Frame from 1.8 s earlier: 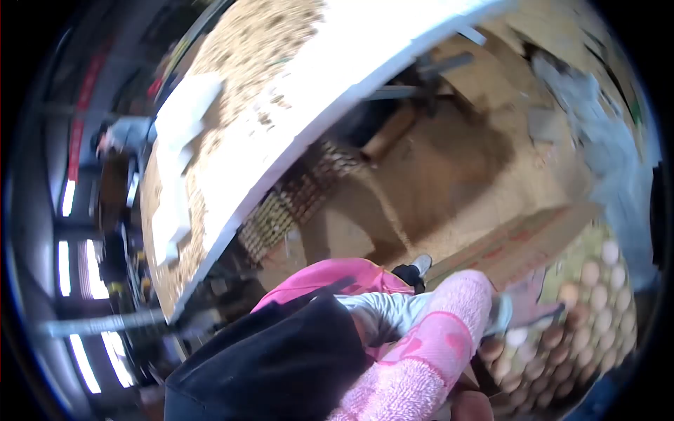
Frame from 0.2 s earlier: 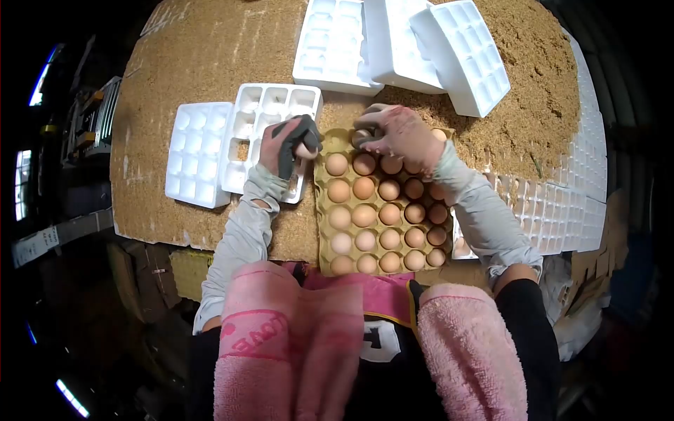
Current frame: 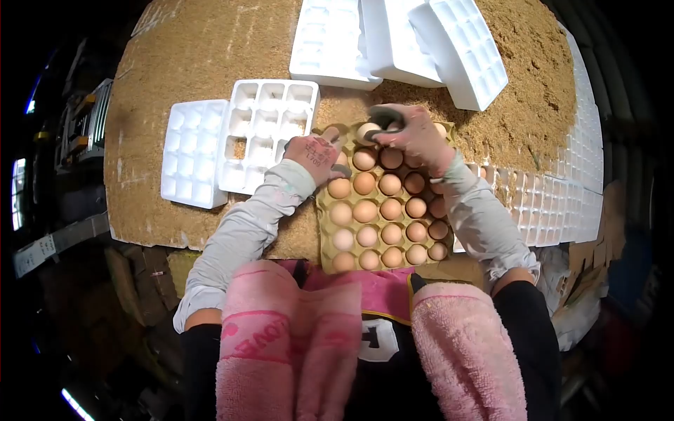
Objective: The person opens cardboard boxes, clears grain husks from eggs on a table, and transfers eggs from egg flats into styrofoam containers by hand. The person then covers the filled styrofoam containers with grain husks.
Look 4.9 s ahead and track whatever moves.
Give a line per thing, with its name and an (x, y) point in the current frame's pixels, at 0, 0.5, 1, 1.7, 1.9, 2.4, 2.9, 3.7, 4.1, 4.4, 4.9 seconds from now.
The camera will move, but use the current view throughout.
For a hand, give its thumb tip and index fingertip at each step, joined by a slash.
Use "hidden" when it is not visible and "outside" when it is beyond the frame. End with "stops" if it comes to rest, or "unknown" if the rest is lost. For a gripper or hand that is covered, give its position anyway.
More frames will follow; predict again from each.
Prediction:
left hand: (343, 171)/(332, 144) (362, 167)/(362, 145) (240, 129)/(242, 105) (305, 82)/(317, 61) (423, 145)/(426, 113) (436, 145)/(417, 138) (417, 178)/(421, 159) (226, 182)/(230, 159) (273, 168)/(285, 151) (340, 203)/(349, 171) (343, 227)/(338, 192)
right hand: (382, 128)/(377, 109) (403, 151)/(405, 136) (261, 137)/(277, 113) (435, 128)/(452, 121) (468, 131)/(470, 123) (499, 174)/(492, 153) (483, 186)/(476, 177) (268, 170)/(274, 147) (340, 200)/(345, 170) (383, 205)/(386, 163) (434, 183)/(414, 157)

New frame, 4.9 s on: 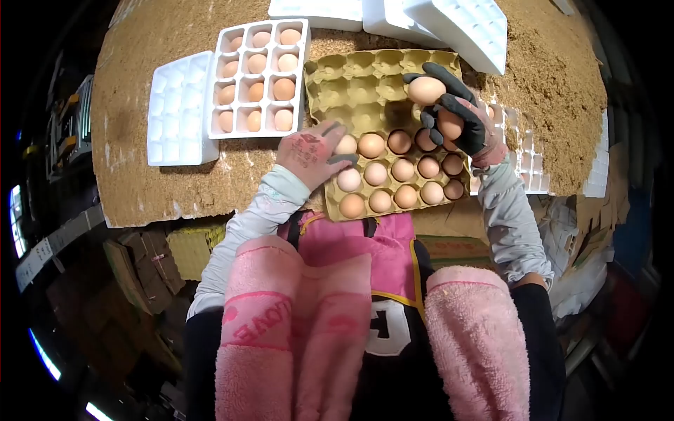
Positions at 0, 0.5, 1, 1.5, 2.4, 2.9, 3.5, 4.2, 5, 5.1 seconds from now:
white styrofoam egg container: (181, 109) (181, 109) (181, 109) (181, 109) (181, 109) (181, 109) (181, 109) (190, 107) (191, 118) (185, 123)
white styrofoam egg container: (465, 29) (465, 29) (465, 29) (465, 29) (465, 29) (465, 29) (465, 29) (463, 221) hidden hidden
left hand: (348, 162)/(339, 124) (329, 202)/(326, 177) (175, 152)/(170, 132) (251, 107)/(255, 81) (404, 148)/(405, 115) (344, 190)/(338, 156) (155, 146)/(147, 132) (176, 67)/(168, 50) (161, 141)/(161, 140) (154, 149)/(155, 146)
right hand: (449, 96)/(422, 73) (385, 84)/(355, 87) (169, 115)/(155, 106) (412, 132)/(406, 93) (495, 152)/(476, 126) (442, 95)/(403, 92) (138, 90)/(128, 82) (520, 169)/(536, 186) (242, 122)/(232, 103) (239, 125)/(222, 109)

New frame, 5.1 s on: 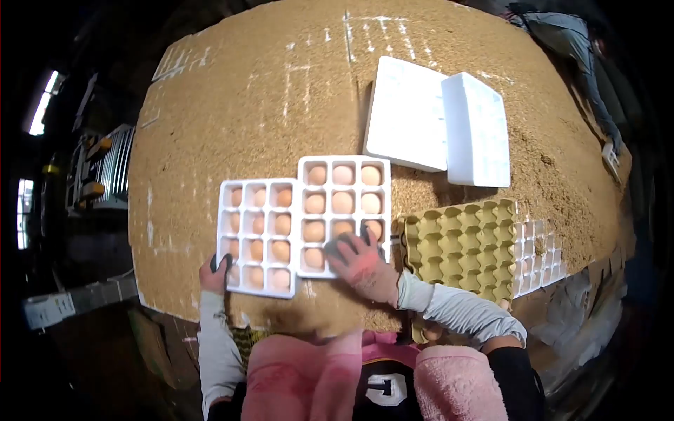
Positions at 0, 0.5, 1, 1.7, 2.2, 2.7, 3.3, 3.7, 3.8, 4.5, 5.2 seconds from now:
yellow-green pulp egg flat: (459, 256) (459, 256) (459, 256) (459, 256) (459, 256) (459, 256) (459, 256) (459, 256) (452, 265) (259, 261) (259, 261)
white styrofoam egg container: (343, 216) (320, 71) (505, 47) stops
white styrofoam egg container: (256, 236) (256, 97) (328, 55) stops
white styrofoam egg container: (406, 114) (406, 114) (407, 114) (407, 154) stops
white styrofoam egg container: (476, 128) (476, 128) (476, 136) (481, 141) stops
left hand: (225, 259)/(224, 254) (230, 116)/(224, 124) (374, 107)/(364, 99) (471, 314)/(487, 292) (436, 343)/(441, 325) (451, 325)/(450, 317) (385, 191)/(398, 171) (435, 188)/(436, 159) (417, 274)/(403, 248) (485, 246)/(490, 219) (407, 246)/(402, 221)
right hand: (347, 270)/(330, 253) (331, 87)/(320, 79) (470, 169)/(495, 144) (499, 315)/(517, 296) (498, 326)/(502, 311) (499, 328)/(493, 311) (437, 169)/(440, 149) (524, 213)/(538, 196) (509, 269)/(520, 255) (524, 229)/(523, 204) (468, 225)/(464, 220)

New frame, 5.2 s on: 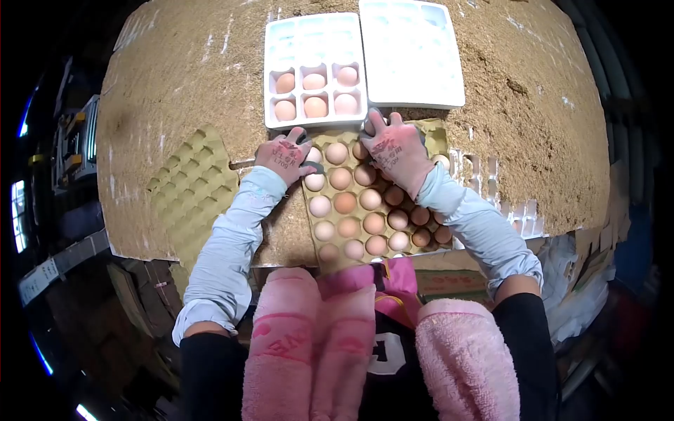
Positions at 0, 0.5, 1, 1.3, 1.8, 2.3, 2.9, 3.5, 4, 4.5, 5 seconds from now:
white styrofoam egg container: (314, 71) (314, 71) (314, 71) (314, 71) (316, 69) outside hidden hidden outside stops
white styrofoam egg container: (412, 53) (412, 53) (412, 53) (412, 53) (412, 53) (408, 61) (374, 72) (379, 67) stops
left hand: (310, 167)/(306, 140) (336, 157)/(332, 153) (286, 53)/(285, 35) (302, 18)/outside (281, 93)/(271, 90) (254, 1)/(248, 5) outside (385, 173)/(384, 144) (317, 191)/(311, 162) (346, 174)/(352, 137) (361, 65)/(373, 57)
right hand: (379, 141)/(376, 136) (365, 57)/(350, 50) (322, 11)/outside (328, 98)/(318, 82) (308, 42)/(307, 22) (456, 83)/(470, 76) (423, 90)/(439, 81) (452, 180)/(445, 157) (383, 175)/(380, 162) (397, 111)/(407, 87) (449, 50)/(457, 25)

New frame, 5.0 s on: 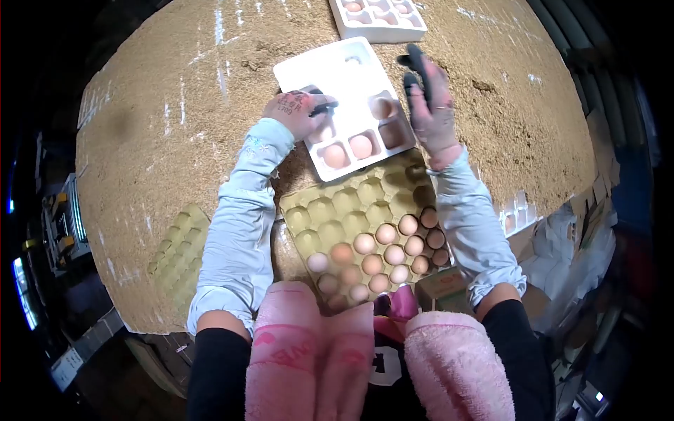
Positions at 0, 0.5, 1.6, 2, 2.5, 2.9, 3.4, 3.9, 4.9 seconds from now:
white styrofoam egg container: (345, 107) (345, 107) (345, 107) (345, 107) (345, 107) (333, 113) hidden hidden (351, 126)
white styrofoam egg container: hidden hidden hidden hidden hidden hidden (435, 217) (442, 228) (489, 187)
left hand: (323, 116)/(334, 103) (416, 139)/(423, 112) (420, 271)/(428, 245) (416, 263)/(409, 230) (293, 88)/(309, 62) (324, 60)/(329, 36) (404, 263)/(397, 251) (369, 249)/(359, 238) (318, 268)/(312, 246)
right hand: (411, 83)/(414, 52) (446, 233)/(439, 217) (488, 221)/(462, 209) (352, 104)/(360, 75) (362, 39)/(363, 10) (538, 208)/(540, 194) (434, 250)/(437, 244) (431, 248)/(434, 242) (369, 255)/(351, 239)

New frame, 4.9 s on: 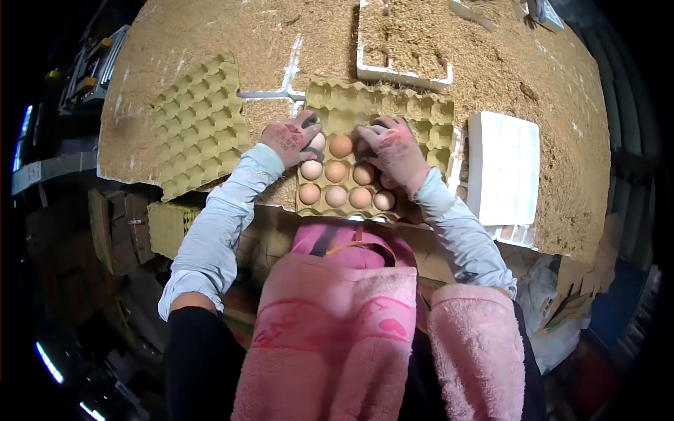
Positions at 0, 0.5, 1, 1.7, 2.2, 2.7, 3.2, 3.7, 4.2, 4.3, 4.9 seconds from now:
white styrofoam egg container: (503, 168) (503, 168) (503, 168) (503, 168) (503, 168) (503, 168) (503, 168) (503, 168) (503, 168) (503, 168) (556, 142)
left hand: (313, 150)/(319, 124) (307, 177)/(313, 153) (295, 96)/(325, 101) (525, 131)/(537, 118) (311, 217)/(325, 181) (302, 151)/(311, 149) (326, 176)/(323, 146) (357, 222)/(366, 187) (509, 207)/(517, 195) (532, 201)/(544, 192) (548, 162)/(536, 112)
right hand: (369, 156)/(361, 127) (364, 147)/(358, 111) (428, 178)/(425, 162) (541, 133)/(552, 119) (386, 213)/(387, 198) (370, 188)/(369, 158) (404, 198)/(397, 178) (514, 224)/(527, 206) (557, 196)/(567, 186) (549, 199)/(556, 189) (580, 172)/(580, 168)

